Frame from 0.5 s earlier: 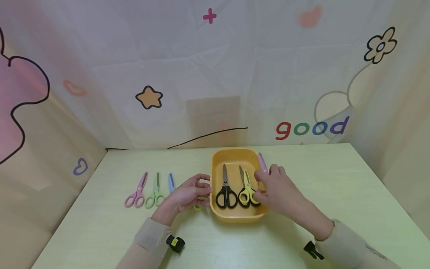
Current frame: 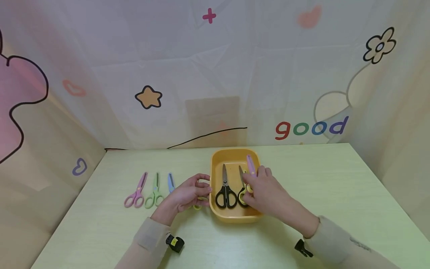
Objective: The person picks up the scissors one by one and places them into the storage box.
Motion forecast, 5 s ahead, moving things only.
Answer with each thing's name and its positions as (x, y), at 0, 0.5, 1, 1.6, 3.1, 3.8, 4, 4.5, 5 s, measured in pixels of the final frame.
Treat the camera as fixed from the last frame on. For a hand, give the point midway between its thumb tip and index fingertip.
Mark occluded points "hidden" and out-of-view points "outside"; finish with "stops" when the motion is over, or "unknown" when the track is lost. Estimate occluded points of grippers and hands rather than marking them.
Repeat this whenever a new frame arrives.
pink-purple scissors: (253, 170) (246, 174) (247, 178) (248, 181) (252, 189) stops
left hand: (214, 180) (214, 180) (215, 180) (215, 181) (214, 181) (214, 181) (214, 181) (213, 182) (205, 184)
right hand: (247, 186) (241, 187) (240, 191) (241, 192) (265, 171) (260, 176) stops

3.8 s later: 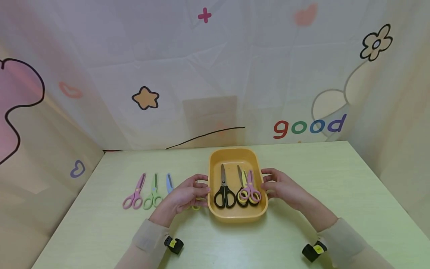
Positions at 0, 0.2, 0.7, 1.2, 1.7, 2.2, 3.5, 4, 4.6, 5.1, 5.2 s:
yellow scissors: (196, 197) (196, 197) (196, 197) (196, 197) (195, 192) (193, 190) (191, 182) (190, 174) (203, 169) (220, 169) (222, 169)
left hand: (213, 181) (213, 181) (212, 182) (204, 184) (204, 193) (204, 195) (202, 187) (201, 181) (214, 178) (229, 181) (230, 181)

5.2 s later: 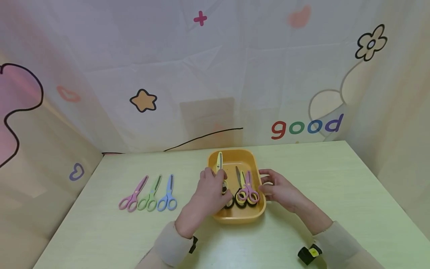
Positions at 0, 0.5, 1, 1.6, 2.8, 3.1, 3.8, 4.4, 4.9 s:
yellow scissors: (220, 170) (227, 175) (227, 182) (226, 184) (226, 188) stops
left hand: (228, 182) (235, 186) (234, 190) (235, 189) (228, 181) (215, 177) (200, 189) (185, 195) (181, 197)

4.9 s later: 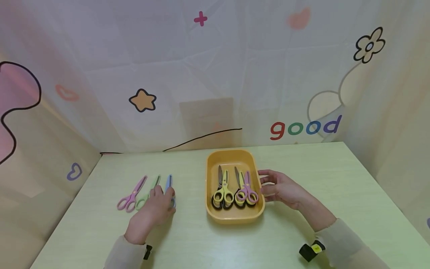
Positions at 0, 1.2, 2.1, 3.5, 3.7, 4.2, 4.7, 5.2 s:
blue scissors: (167, 192) (180, 188) (180, 187) (196, 169) (203, 168) (218, 170) (222, 177) (221, 181)
left hand: (180, 198) (193, 195) (192, 194) (208, 177) (214, 177) (230, 180) (232, 182) (230, 192)

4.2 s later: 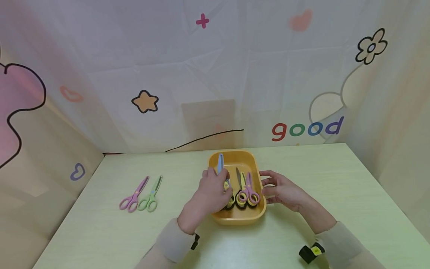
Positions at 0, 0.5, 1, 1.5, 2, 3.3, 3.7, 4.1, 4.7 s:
blue scissors: (220, 170) (224, 178) (223, 182) (222, 183) (222, 189) stops
left hand: (231, 180) (233, 183) (232, 193) (234, 191) (236, 187) (197, 188) (183, 192) (172, 194) (166, 195)

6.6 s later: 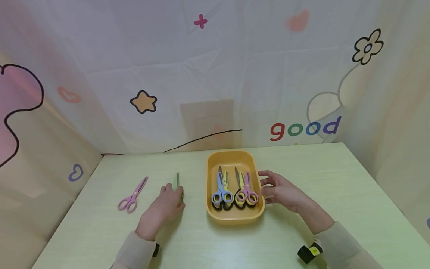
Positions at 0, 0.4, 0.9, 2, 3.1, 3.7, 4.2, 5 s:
green scissors: (175, 189) (176, 189) (178, 184) (204, 169) (223, 180) stops
left hand: (186, 196) (187, 195) (190, 190) (214, 180) (232, 187) (232, 186) (232, 184) (218, 179)

